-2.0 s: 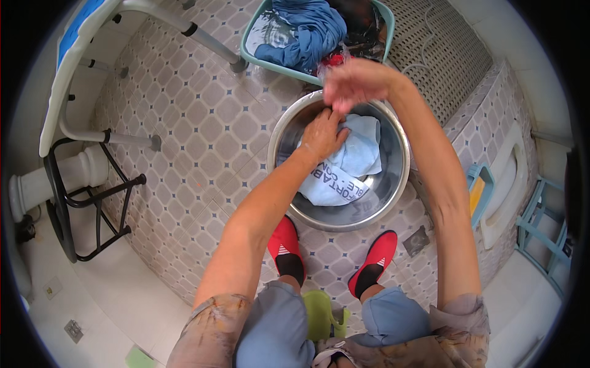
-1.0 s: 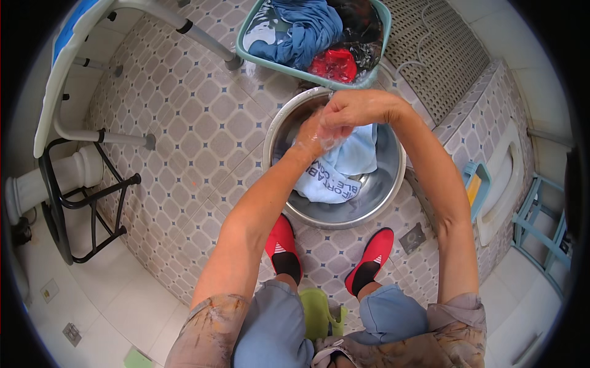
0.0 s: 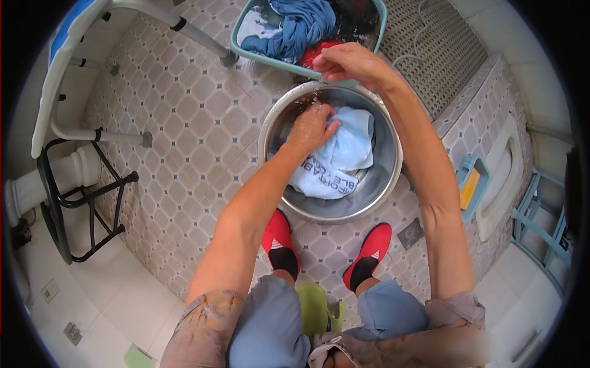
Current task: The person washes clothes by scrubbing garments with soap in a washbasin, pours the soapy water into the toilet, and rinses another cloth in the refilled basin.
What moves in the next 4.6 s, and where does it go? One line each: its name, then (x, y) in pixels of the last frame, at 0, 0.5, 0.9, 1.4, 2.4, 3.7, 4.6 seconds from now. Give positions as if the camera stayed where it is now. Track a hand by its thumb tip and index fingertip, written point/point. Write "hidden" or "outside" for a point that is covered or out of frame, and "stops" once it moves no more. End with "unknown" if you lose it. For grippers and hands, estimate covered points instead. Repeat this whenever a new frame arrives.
right hand: (321, 60)/(316, 72) (324, 49)/(318, 55) (321, 92)/(316, 101) (274, 35)/(268, 36) (303, 102)/(305, 115) (299, 34)/(290, 43) (305, 65)/(301, 78)

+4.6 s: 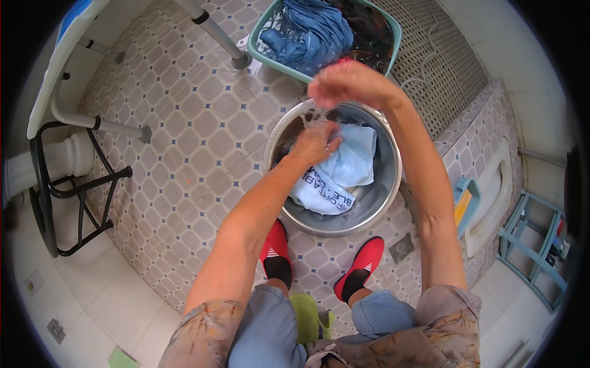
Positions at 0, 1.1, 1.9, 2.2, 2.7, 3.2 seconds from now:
left hand: (338, 141)/(335, 130) (324, 165)/(305, 132) (314, 201)/(315, 185) (322, 169)/(315, 143) (328, 155)/(323, 143) (344, 203)/(342, 190)
right hand: (322, 79)/(315, 91) (349, 164)/(350, 136) (355, 201)/(356, 179) (324, 191)/(337, 155) (334, 183)/(342, 153) (350, 175)/(364, 152)

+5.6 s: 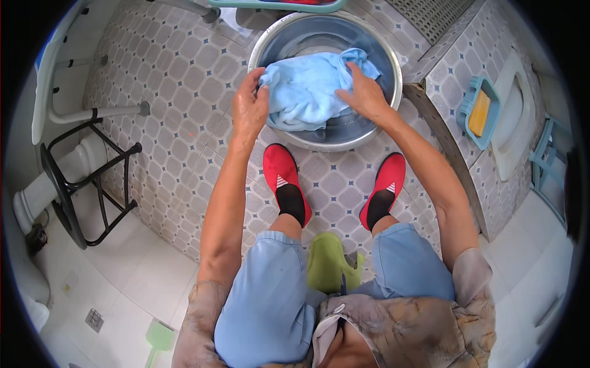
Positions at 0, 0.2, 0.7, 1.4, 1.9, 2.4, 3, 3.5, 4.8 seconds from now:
light blue garment with dark lettering: (309, 89) (312, 91) (323, 87) (332, 88) (332, 89) (326, 88) (311, 85) (321, 80) (342, 92)
yellow soap bar: (478, 112) (478, 112) (478, 112) (478, 112) (481, 105) (479, 102) (500, 111) (432, 78) (386, 47)
left hand: (267, 88)/(265, 70) (255, 89)/(255, 74) (272, 81)/(267, 70) (294, 89)/(292, 85) (307, 77)/(302, 80) (303, 81)/(306, 78) (295, 45)/(293, 47) (331, 53)/(326, 50) (304, 68)/(346, 75)
right hand: (343, 90)/(351, 67) (362, 78)/(363, 70) (375, 75)/(378, 57) (474, 99)/(476, 88) (472, 110)/(485, 95) (474, 106)/(491, 96) (516, 118)/(497, 87) (456, 72)/(422, 49) (374, 54)/(385, 29)

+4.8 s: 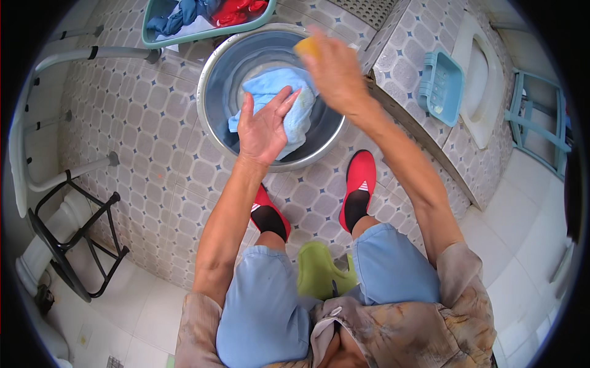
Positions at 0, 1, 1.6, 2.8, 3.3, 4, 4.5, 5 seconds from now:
light blue garment with dark lettering: (284, 107) (287, 124) (278, 102) (289, 100) (284, 97) (286, 97) (290, 94) (283, 109)
yellow soap bar: (312, 51) (435, 89) stops
left hand: (239, 94)/(286, 87) (277, 123)/(288, 109) (239, 95)/(254, 95) (261, 94)/(274, 94) (258, 95)/(270, 95) (259, 98)/(271, 96) (264, 97)/(275, 94) (263, 96)/(274, 91)
right hand: (308, 59)/(314, 29) (291, 94)/(290, 93) (237, 126)/(243, 116) (255, 109)/(259, 105) (250, 119)/(258, 115) (243, 122)/(252, 117) (250, 123)/(255, 120) (255, 112)/(263, 110)

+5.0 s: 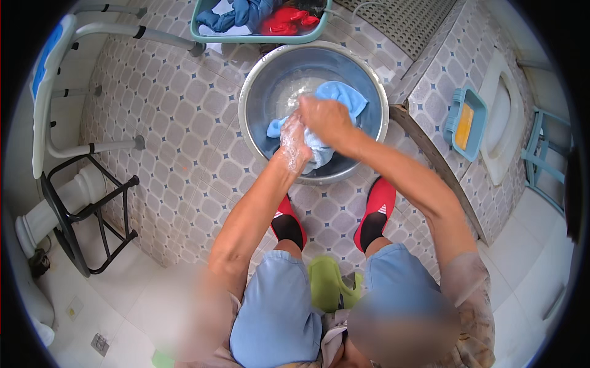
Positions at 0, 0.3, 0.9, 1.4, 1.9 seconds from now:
left hand: (303, 108)/(315, 105) (305, 105)/(315, 103) (299, 104)/(308, 113) (301, 113)/(302, 113) (283, 100)/(284, 100)
right hand: (294, 122)/(302, 122) (292, 113)/(304, 113) (322, 72)/(328, 90) (333, 66)/(333, 86) (333, 63)/(325, 76)

